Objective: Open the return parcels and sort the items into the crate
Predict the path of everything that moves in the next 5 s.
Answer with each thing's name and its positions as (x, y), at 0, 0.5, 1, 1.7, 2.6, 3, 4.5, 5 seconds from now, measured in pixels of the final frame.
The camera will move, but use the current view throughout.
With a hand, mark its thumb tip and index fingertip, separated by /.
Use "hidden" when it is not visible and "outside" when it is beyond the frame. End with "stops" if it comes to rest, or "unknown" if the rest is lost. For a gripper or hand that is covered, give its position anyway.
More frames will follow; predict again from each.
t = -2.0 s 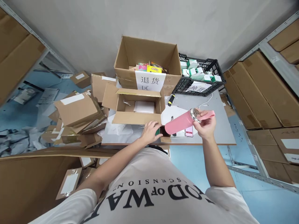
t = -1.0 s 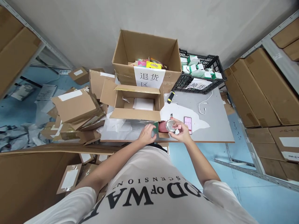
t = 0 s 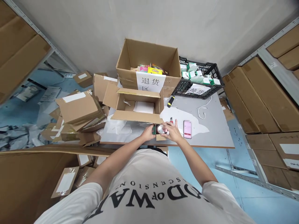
green and white product box: (158, 132) (159, 133) (160, 131) (160, 131) (162, 130) (160, 129) (204, 88) (195, 47)
left hand: (159, 136)/(158, 126) (160, 137)/(161, 126) (160, 136)/(158, 124) (159, 136)/(159, 126) (159, 130)/(161, 125) (159, 129)/(161, 125) (147, 119)/(146, 113) (147, 121)/(145, 115)
right hand: (162, 134)/(162, 131) (164, 146)/(163, 132) (165, 139)/(165, 128) (165, 129)/(165, 125) (166, 131)/(166, 121) (160, 134)/(158, 124) (208, 81)/(215, 72) (197, 39)/(211, 34)

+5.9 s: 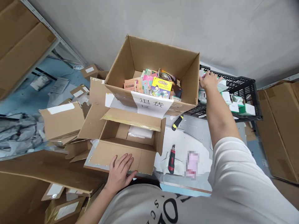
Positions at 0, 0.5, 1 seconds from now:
green and white product box: (206, 77) (222, 91) (222, 91)
left hand: (135, 169)/(136, 160) (131, 174)/(131, 160) unknown
right hand: (200, 76)/(209, 72) (166, 150)/(177, 132) (148, 164)/(153, 149)

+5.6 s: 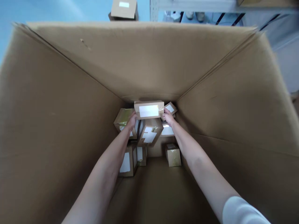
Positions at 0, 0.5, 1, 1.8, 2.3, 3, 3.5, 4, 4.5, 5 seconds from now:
small taped parcel with white label: (149, 110) (159, 138) hidden hidden hidden hidden hidden hidden hidden hidden
right hand: (163, 115)/(160, 109) (200, 159)/(197, 128) unknown

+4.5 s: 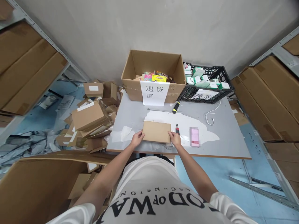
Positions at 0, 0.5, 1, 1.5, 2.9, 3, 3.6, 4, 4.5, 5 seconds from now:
left hand: (145, 134)/(145, 129) (145, 133)/(145, 130) (145, 143)/(144, 135) (146, 141)/(146, 134) (141, 136)/(142, 132) (142, 138)/(141, 133) (143, 139)/(144, 138) (144, 136)/(145, 132) (143, 137)/(143, 134) (146, 146)/(145, 139)
right hand: (169, 132)/(168, 135) (169, 132)/(168, 134) (166, 145)/(168, 135) (166, 143)/(167, 136) (173, 135)/(170, 134) (172, 138)/(170, 135) (169, 140)/(168, 144) (170, 135)/(169, 140) (171, 136)/(169, 136) (167, 147)/(167, 138)

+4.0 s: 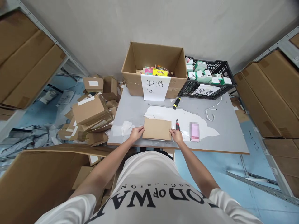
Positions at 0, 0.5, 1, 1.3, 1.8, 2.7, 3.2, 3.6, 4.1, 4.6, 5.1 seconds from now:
red and black utility knife: (178, 127) (178, 127) (178, 127) (178, 127) (178, 127) (177, 127) (176, 128) (183, 120) (148, 123) (147, 121) (148, 121)
left hand: (144, 130)/(145, 126) (143, 131)/(143, 128) (146, 140)/(145, 133) (145, 137)/(145, 132) (144, 127)/(143, 124) (144, 126)/(142, 123) (143, 126)/(142, 123) (148, 134)/(147, 126) (149, 136)/(151, 129) stops
right hand: (170, 130)/(169, 134) (171, 130)/(169, 131) (167, 141)/(167, 133) (166, 139)/(166, 133) (169, 126)/(170, 127) (175, 133)/(178, 130) (176, 134)/(178, 130) (183, 124)/(185, 120) (158, 126)/(151, 122) (158, 124)/(149, 122) (157, 124)/(149, 122)

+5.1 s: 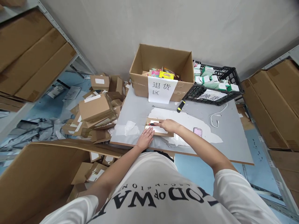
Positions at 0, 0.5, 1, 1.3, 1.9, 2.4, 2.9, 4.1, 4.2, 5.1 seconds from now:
red and black utility knife: (156, 124) (159, 124) (155, 125) (158, 124) (179, 127) (188, 131) (186, 136) (182, 139) (182, 142) (184, 137)
left hand: (152, 138)/(155, 132) (152, 139)/(155, 131) (153, 139)/(155, 131) (153, 139)/(155, 131) (153, 138)/(155, 131) (153, 138)/(155, 131) (154, 136)/(154, 128) (155, 136)/(154, 118) (155, 136)/(154, 118) (155, 129)/(153, 118)
right hand: (161, 127)/(153, 124) (165, 125)/(156, 124) (162, 126)/(153, 124) (163, 126)/(155, 125) (187, 128)/(175, 127) (200, 133)/(187, 130) (186, 139)/(187, 133) (183, 142)/(183, 136) (183, 145)/(182, 139) (184, 140)/(183, 138)

